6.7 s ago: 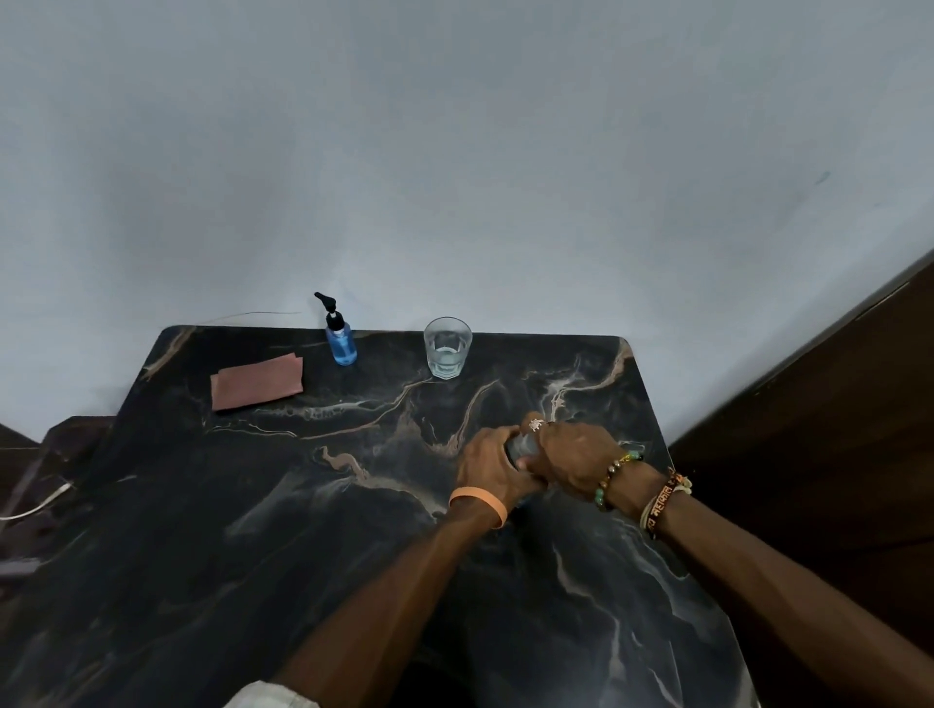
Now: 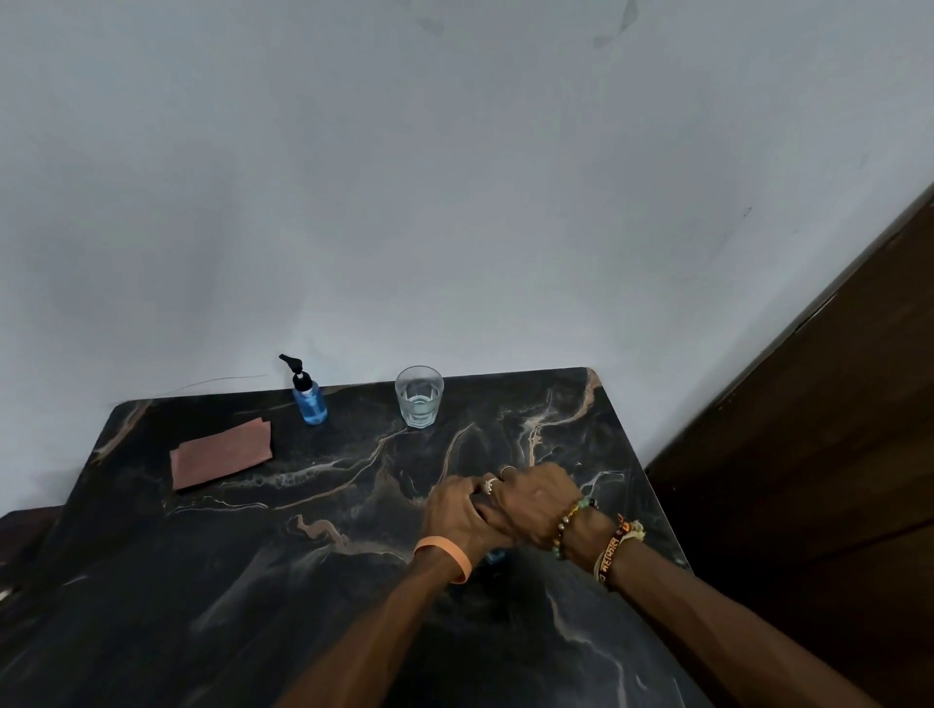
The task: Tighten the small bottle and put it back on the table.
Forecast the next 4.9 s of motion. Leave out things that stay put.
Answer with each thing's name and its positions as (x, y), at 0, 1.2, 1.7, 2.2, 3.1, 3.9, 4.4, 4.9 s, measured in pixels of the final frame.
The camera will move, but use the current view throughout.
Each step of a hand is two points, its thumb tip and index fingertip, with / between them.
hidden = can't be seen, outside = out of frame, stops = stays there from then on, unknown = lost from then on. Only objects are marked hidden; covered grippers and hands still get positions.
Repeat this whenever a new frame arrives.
clear mouthwash bottle with blue label: (492, 534) (490, 534) (489, 537) (487, 517) (518, 423) (540, 383) stops
left hand: (524, 540)/(500, 500) (519, 539)/(496, 502) (510, 536)/(490, 499) (494, 553)/(474, 476) (495, 424)/(502, 393) (522, 379)/(527, 352) (495, 366)/(512, 346) (302, 344)/(311, 318)

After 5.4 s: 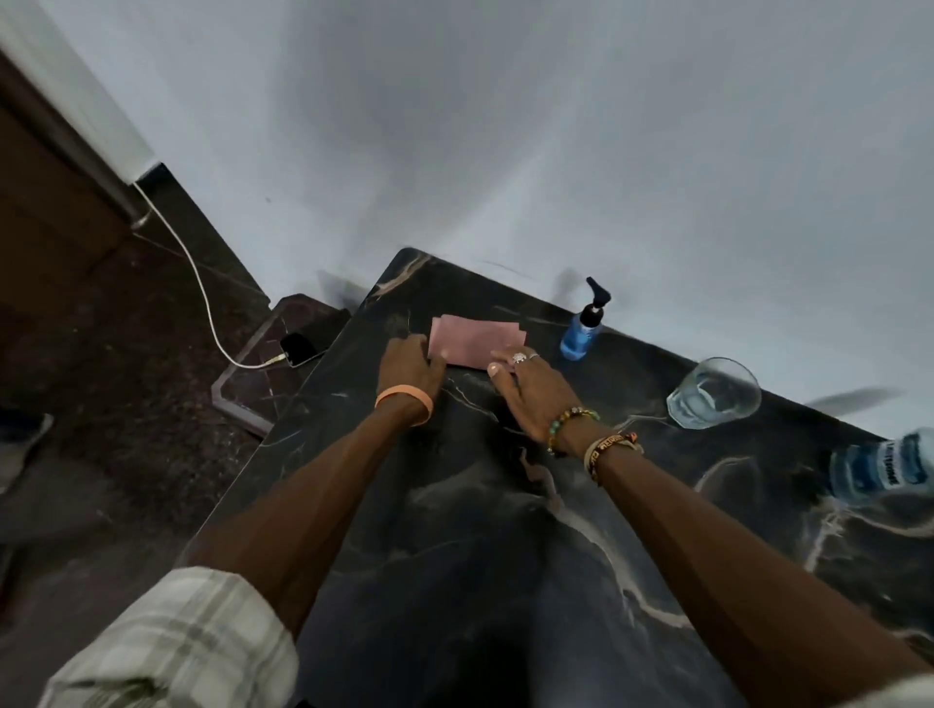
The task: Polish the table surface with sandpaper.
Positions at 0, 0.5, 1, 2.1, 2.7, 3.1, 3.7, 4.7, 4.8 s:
folded pink sandpaper: (476, 342) (479, 343) (534, 385) (501, 446) (475, 516) (420, 502) (409, 457) (457, 573) (430, 552)
left hand: (442, 350)/(429, 357) (449, 352)/(441, 360) (497, 390)/(488, 379) (443, 553)/(412, 429) (418, 503)/(391, 414) (360, 444)/(359, 422) (349, 446)/(359, 427) (405, 467)/(392, 446) (397, 459)/(390, 441)
right hand: (494, 366)/(494, 356) (496, 373)/(503, 389) (548, 403)/(555, 354) (494, 464)/(468, 425) (460, 541)/(444, 493) (400, 526)/(384, 478) (381, 484)/(360, 450) (462, 637)/(454, 593) (423, 605)/(412, 562)

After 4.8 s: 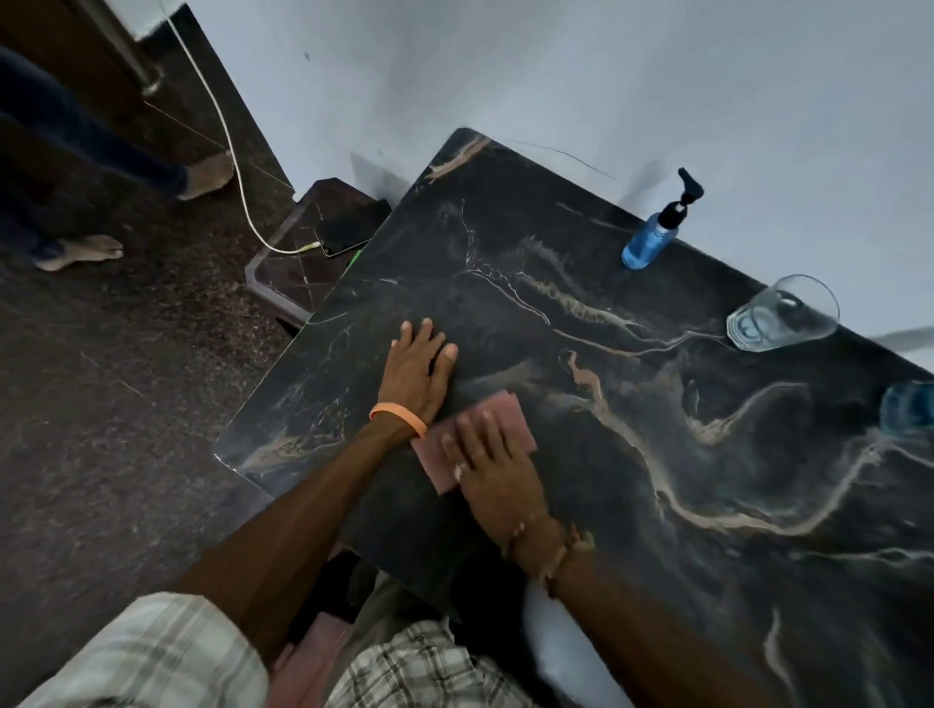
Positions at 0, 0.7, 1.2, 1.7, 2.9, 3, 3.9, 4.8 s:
folded pink sandpaper: (473, 439) (509, 429) (544, 478) (682, 488) (714, 435) (725, 429) (649, 363) (588, 427)
left hand: (447, 347)/(438, 332) (451, 386)/(448, 376) (481, 419)/(469, 397) (606, 478)/(598, 443) (578, 432)/(576, 416) (552, 416)/(547, 400) (510, 391)/(503, 369) (519, 387)/(514, 376)
right hand: (465, 484)/(456, 447) (508, 450)/(483, 415) (552, 508)/(528, 475) (681, 523)/(664, 479) (701, 452)/(694, 418) (711, 448)/(705, 411) (638, 396)/(634, 359) (565, 433)/(559, 397)

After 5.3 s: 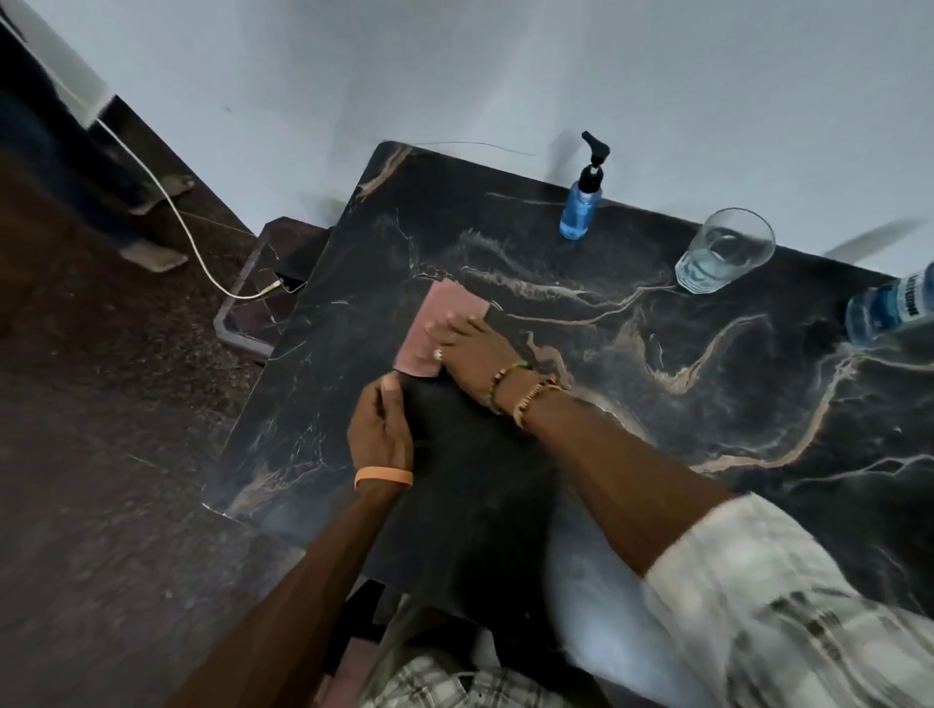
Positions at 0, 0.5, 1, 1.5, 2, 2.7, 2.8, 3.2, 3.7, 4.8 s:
folded pink sandpaper: (441, 328) (652, 396) (668, 419) (750, 455) (736, 452) (640, 422) (634, 449) (733, 478) (862, 491) outside
left hand: (387, 380)/(399, 382) (515, 401)/(509, 385) (577, 434)/(580, 404) (621, 449)/(622, 416) (626, 451)/(629, 417) (604, 399)/(598, 391) (593, 395)/(592, 395) (699, 417)/(692, 423) (838, 467)/(829, 446) (916, 612)/(902, 584)
right hand: (449, 354)/(427, 346) (637, 425)/(630, 391) (659, 440)/(651, 409) (725, 459)/(720, 427) (713, 455)/(711, 425) (613, 422)/(612, 397) (607, 449)/(595, 420) (743, 475)/(730, 446) (878, 552)/(882, 530) outside

